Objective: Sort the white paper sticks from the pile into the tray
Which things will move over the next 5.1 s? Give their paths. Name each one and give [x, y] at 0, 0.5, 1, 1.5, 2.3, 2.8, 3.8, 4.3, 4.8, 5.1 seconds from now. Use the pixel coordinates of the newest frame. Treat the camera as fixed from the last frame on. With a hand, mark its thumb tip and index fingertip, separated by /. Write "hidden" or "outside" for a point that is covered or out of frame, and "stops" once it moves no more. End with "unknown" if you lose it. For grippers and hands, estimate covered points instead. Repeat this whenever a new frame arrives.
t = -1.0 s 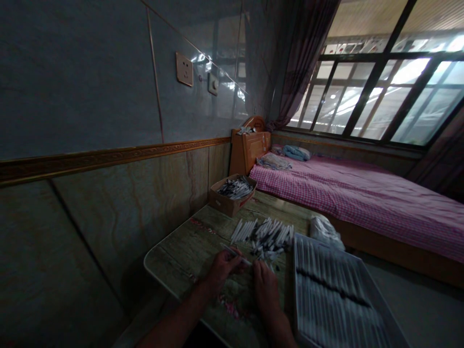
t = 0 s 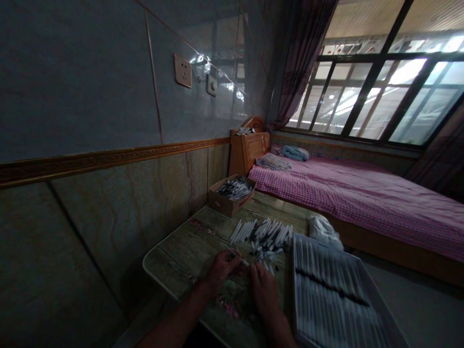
white pen-like stick: [238, 257] [238, 256] [271, 257] [260, 255] [245, 253] [250, 253] [261, 247] [256, 250] [246, 253] [246, 253]
left hand: [243, 257]/[239, 257] [244, 259]/[240, 259] [252, 268]/[254, 267] [257, 266]/[265, 266] [231, 244]/[228, 240] [219, 245]/[218, 245] [253, 286]/[253, 282] [231, 240]/[228, 238] stops
right hand: [252, 266]/[250, 278] [252, 264]/[249, 276] [281, 261]/[274, 271] [283, 262]/[275, 270] [259, 265]/[256, 264] [263, 264]/[260, 261] [272, 261]/[267, 258] [268, 263]/[266, 260] [260, 265]/[258, 263] [259, 266]/[257, 263]

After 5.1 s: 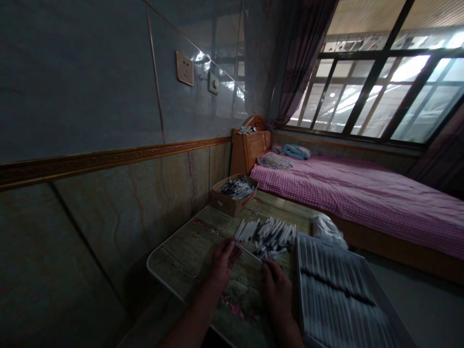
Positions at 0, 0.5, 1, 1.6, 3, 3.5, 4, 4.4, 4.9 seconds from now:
left hand: [235, 242]/[232, 240] [238, 244]/[236, 242] [231, 239]/[231, 236] [239, 243]/[236, 238] [246, 249]/[246, 248] [247, 249]/[247, 248] [246, 249]/[246, 248] [233, 244]/[234, 241] [236, 234]/[238, 229]
right hand: [264, 266]/[262, 263] [266, 267]/[261, 267] [257, 273]/[253, 277] [346, 278]/[343, 287] [282, 250]/[273, 247] [278, 252]/[274, 254] [285, 245]/[283, 242] [283, 256]/[280, 255] [252, 300]/[244, 298]

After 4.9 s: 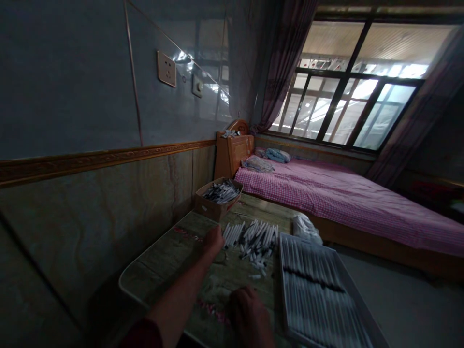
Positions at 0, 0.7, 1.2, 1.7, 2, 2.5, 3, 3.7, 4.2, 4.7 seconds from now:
left hand: [221, 239]/[223, 234] [220, 255]/[221, 251] [215, 259]/[218, 253] [214, 262]/[220, 256] [215, 263]/[220, 257] [215, 263]/[222, 257] [220, 263]/[228, 258] [217, 252]/[222, 253] [216, 251]/[214, 252] [219, 252]/[218, 253]
right hand: [238, 305]/[230, 305] [249, 262]/[241, 259] [251, 254]/[248, 252] [268, 253]/[268, 253] [271, 256]/[271, 255] [266, 257]/[265, 255] [251, 266]/[249, 261] [233, 260]/[231, 256] [246, 260]/[241, 258] [242, 263]/[237, 259]

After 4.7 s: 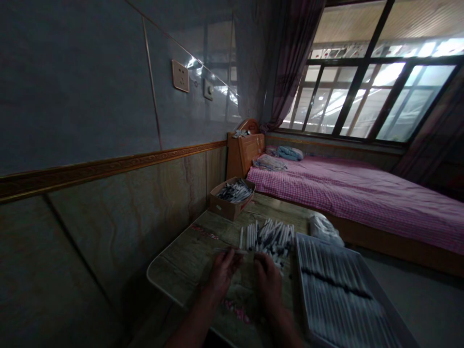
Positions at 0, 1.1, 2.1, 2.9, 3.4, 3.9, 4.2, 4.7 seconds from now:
left hand: [236, 250]/[234, 250] [240, 250]/[236, 251] [241, 253]/[237, 252] [243, 255]/[239, 254] [243, 255]/[239, 255] [244, 256]/[240, 256] stops
right hand: [258, 262]/[254, 257] [254, 260]/[253, 256] [254, 261]/[251, 259] [257, 260]/[253, 267] [256, 261]/[253, 269] [255, 261]/[251, 272] stops

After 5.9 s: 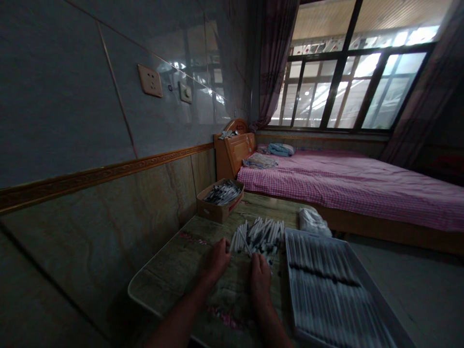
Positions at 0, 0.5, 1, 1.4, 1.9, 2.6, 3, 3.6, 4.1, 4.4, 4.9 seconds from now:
white pen-like stick: hidden [231, 255] [237, 252] [244, 244] [238, 249] [235, 252] [234, 256] [234, 255] [233, 251] hidden hidden
right hand: [256, 254]/[251, 263] [247, 265]/[238, 267] [252, 263]/[243, 264] [258, 255]/[252, 255] [254, 256]/[250, 257] [250, 259]/[246, 260] [249, 262]/[245, 267] [248, 261]/[243, 267] [250, 264]/[246, 269] [298, 261]/[295, 264] [313, 256]/[313, 256]

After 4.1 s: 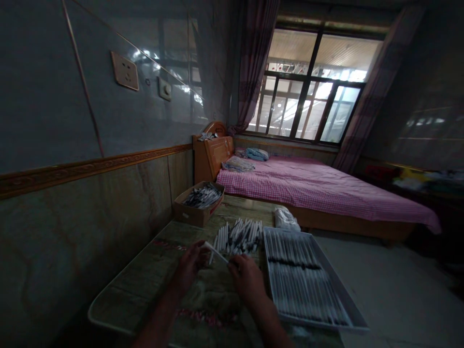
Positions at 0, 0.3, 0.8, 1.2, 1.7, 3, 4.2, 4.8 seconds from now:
right hand: [234, 264]/[230, 268] [276, 255]/[273, 258] [287, 249]/[287, 249] [273, 243]/[269, 241] [254, 238]/[248, 235] [211, 256]/[206, 254] [240, 245]/[237, 248] [240, 249]/[238, 250]

